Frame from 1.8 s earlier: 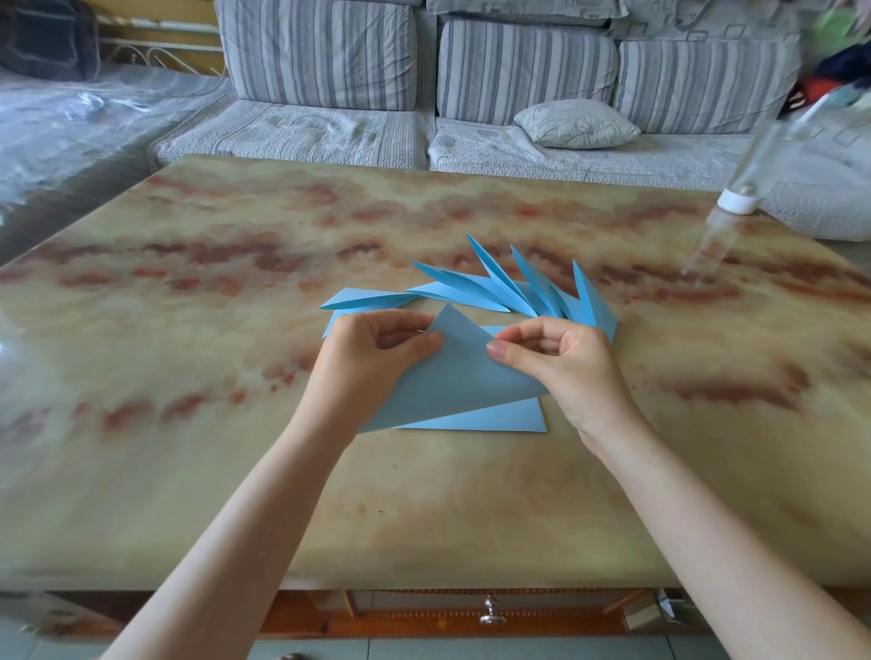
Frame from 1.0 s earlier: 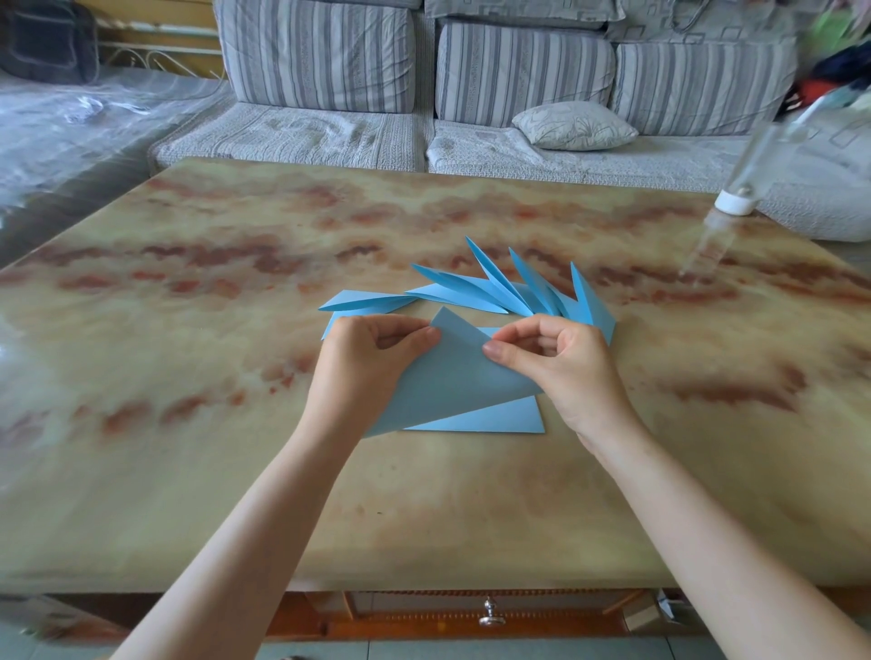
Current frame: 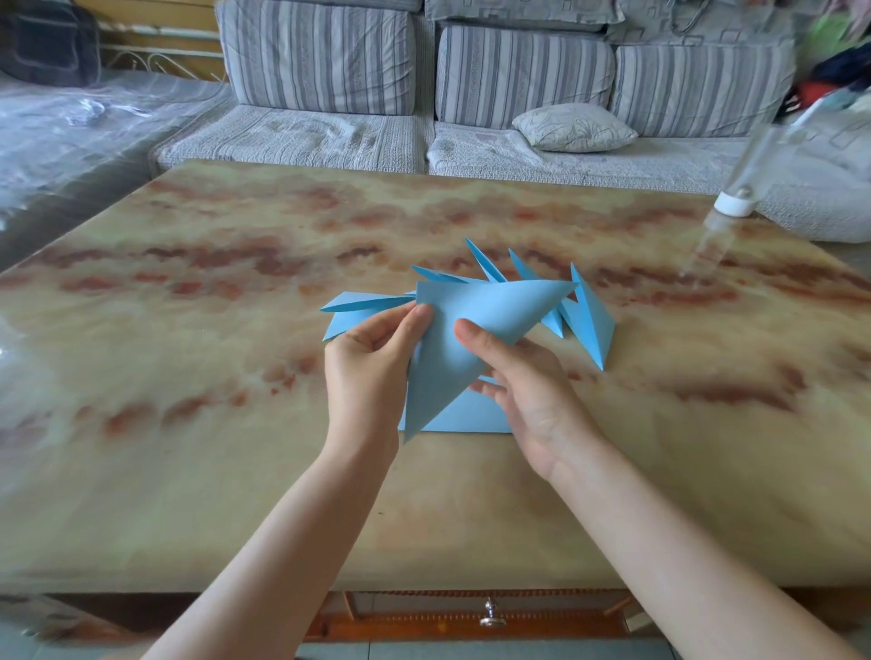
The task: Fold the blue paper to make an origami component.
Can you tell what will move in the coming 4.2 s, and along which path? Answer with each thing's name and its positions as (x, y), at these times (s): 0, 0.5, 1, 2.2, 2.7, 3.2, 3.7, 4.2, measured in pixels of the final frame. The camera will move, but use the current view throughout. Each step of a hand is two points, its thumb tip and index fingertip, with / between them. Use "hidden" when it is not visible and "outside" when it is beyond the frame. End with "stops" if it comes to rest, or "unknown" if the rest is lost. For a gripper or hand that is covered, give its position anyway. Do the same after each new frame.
folded blue paper triangle: (460, 335) (459, 337) (462, 339) (462, 345) (447, 341) (437, 339) (433, 332) (423, 326)
left hand: (424, 309)/(429, 305) (419, 315)/(428, 313) (428, 322)/(443, 319) (439, 322)/(448, 320) (439, 321)/(438, 315) (427, 316)/(428, 309) (420, 313)/(420, 306) (410, 311)/(413, 301)
right hand: (454, 328)/(449, 326) (462, 335)/(460, 334) (469, 337)/(470, 335) (466, 342)/(461, 341) (471, 336)/(459, 346) (474, 331)/(462, 350) (462, 346)/(453, 359) (457, 354)/(451, 366)

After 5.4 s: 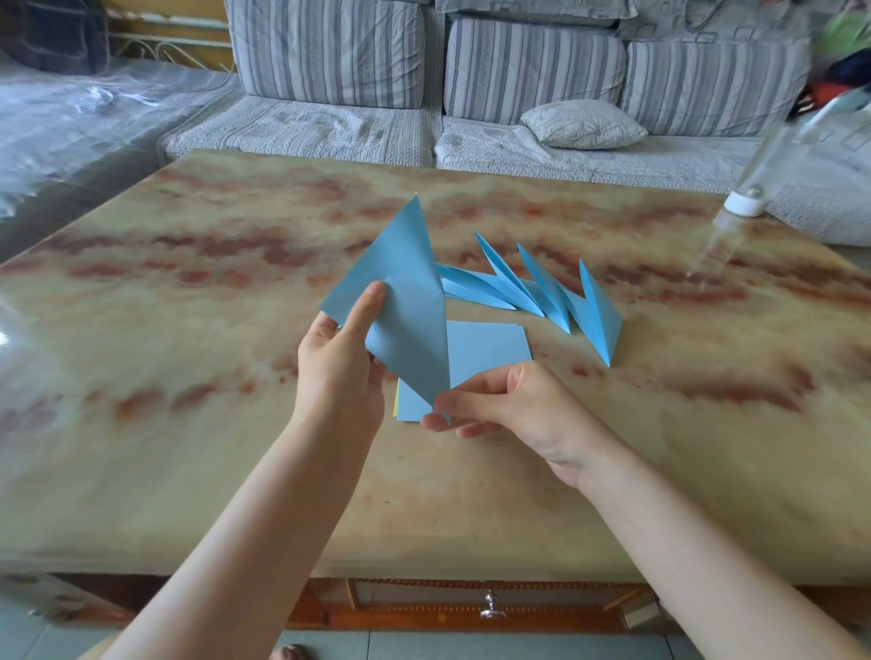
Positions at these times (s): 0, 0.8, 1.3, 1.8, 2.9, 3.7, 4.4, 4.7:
folded blue paper triangle: (397, 308) (396, 308) (392, 307) (392, 305) (453, 324) (451, 355) (458, 370) (467, 370)
left hand: (383, 287)/(383, 281) (378, 284)/(378, 281) (376, 285)/(377, 282) (375, 281)/(376, 278) (436, 318)/(433, 305) (448, 304)/(412, 223) (466, 327)/(458, 325) (449, 331)/(456, 338)
right hand: (435, 397)/(435, 409) (437, 406)/(438, 412) (433, 400)/(441, 423) (437, 386)/(448, 405) (487, 304)/(486, 301) (478, 323)/(477, 325) (464, 333)/(460, 335) (472, 334)/(474, 335)

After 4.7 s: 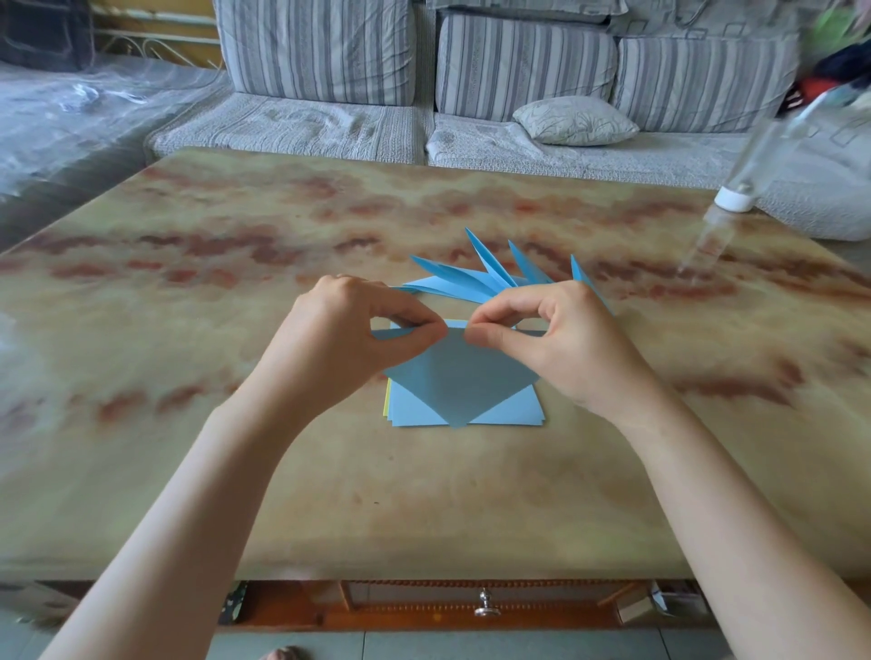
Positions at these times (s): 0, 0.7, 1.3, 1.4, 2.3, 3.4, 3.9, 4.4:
folded blue paper triangle: (456, 367) (485, 374) (480, 375) (475, 375) (455, 355) (452, 311) (437, 348) (443, 347)
left hand: (438, 329)/(444, 336) (399, 320)/(403, 344) (382, 303)/(383, 341) (376, 297)/(377, 333) (409, 311)/(422, 297) (422, 298)/(448, 306) (413, 284)/(420, 264) (416, 284)/(422, 272)
right hand: (461, 331)/(463, 333) (485, 334)/(490, 338) (485, 341)/(490, 341) (484, 341)/(487, 343) (485, 323)/(483, 327) (491, 318)/(494, 308) (475, 335)/(475, 322) (468, 329)/(470, 327)

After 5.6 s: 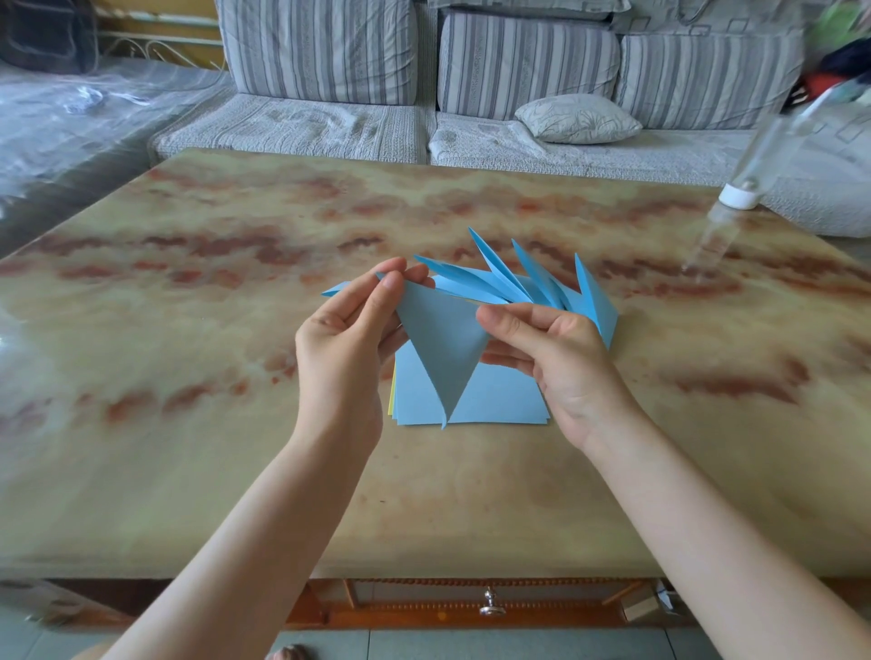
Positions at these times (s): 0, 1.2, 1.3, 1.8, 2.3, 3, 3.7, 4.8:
folded blue paper triangle: (441, 335) (452, 376) (453, 390) (458, 366) (456, 387) (430, 372) (428, 367) (419, 362)
left hand: (398, 278)/(413, 264) (448, 327)/(449, 319) (455, 348)/(454, 350) (450, 323)/(450, 332) (464, 329)/(460, 335) (429, 313)/(429, 319) (417, 306)/(417, 312) (404, 300)/(401, 312)
right hand: (484, 314)/(477, 314) (473, 333)/(475, 334) (465, 342)/(466, 342) (473, 327)/(469, 325) (458, 346)/(457, 343) (456, 359)/(458, 365) (464, 376)/(469, 384) (468, 359)/(483, 396)

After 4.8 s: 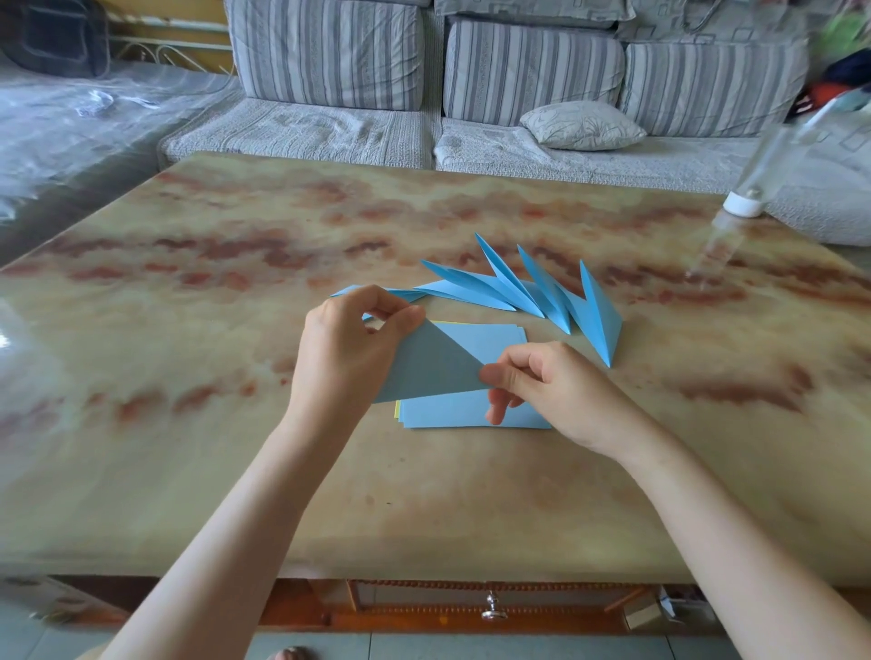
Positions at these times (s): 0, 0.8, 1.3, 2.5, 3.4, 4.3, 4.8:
folded blue paper triangle: (426, 366) (456, 387) (471, 381) (487, 373) (489, 366) (469, 360) (455, 354)
left hand: (412, 305)/(409, 316) (456, 326)/(446, 336) (462, 344)/(457, 349) (430, 384)/(418, 380) (452, 371)/(442, 352) (443, 348)/(445, 348) (424, 345)/(427, 345)
right hand: (474, 363)/(489, 400) (481, 340)/(477, 340) (475, 342)/(480, 341) (494, 330)/(497, 331) (473, 358)/(475, 354) (485, 340)/(493, 336) (487, 358)/(485, 357)

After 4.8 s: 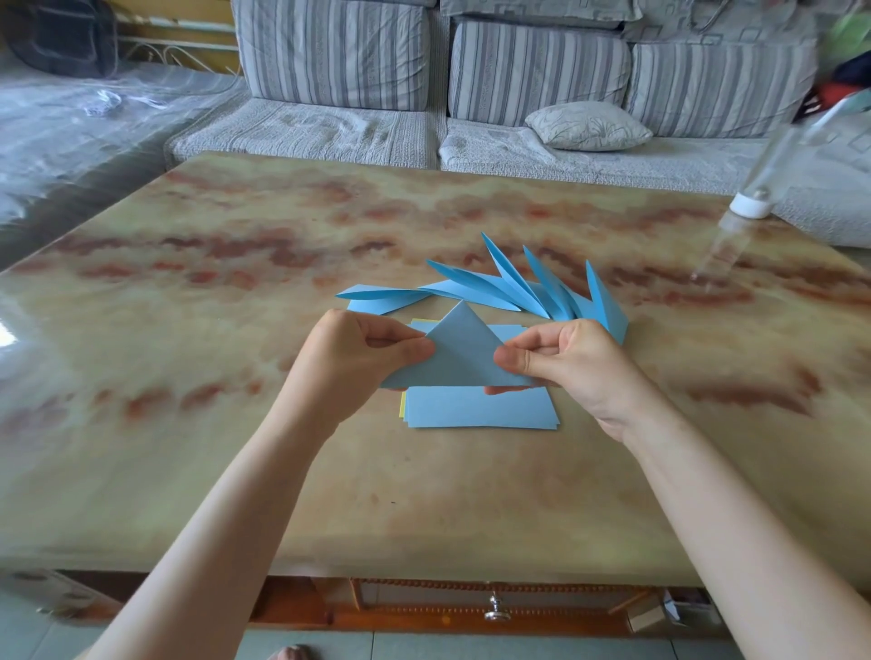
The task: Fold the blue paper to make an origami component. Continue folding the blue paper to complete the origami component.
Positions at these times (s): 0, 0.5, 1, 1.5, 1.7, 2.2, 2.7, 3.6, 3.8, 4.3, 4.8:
folded blue paper triangle: (460, 354) (442, 349) (476, 380) (461, 369) (456, 362) (446, 347) (429, 318) (344, 305) stops
blue square paper sheet: (479, 404) (479, 404) (479, 404) (479, 404) (479, 404) (479, 404) (479, 404) (469, 378) (469, 371) (473, 352) (464, 329)
left hand: (430, 344)/(433, 344) (419, 340)/(419, 336) (449, 363)/(450, 366) (432, 358)/(438, 356) (412, 366)/(420, 361) (401, 352)/(405, 349) (370, 343)/(376, 333) (312, 296)/(302, 327) (318, 276)/(312, 281) (413, 306)/(423, 323) (405, 332)/(416, 299)
right hand: (492, 357)/(491, 357) (496, 360)/(496, 362) (476, 335)/(482, 334) (474, 354)/(486, 347) (482, 344)/(484, 339) (483, 365)/(493, 355) (493, 338)/(494, 341) (456, 431)/(450, 370) (457, 416)/(449, 388) (493, 341)/(485, 339) (498, 328)/(496, 334)

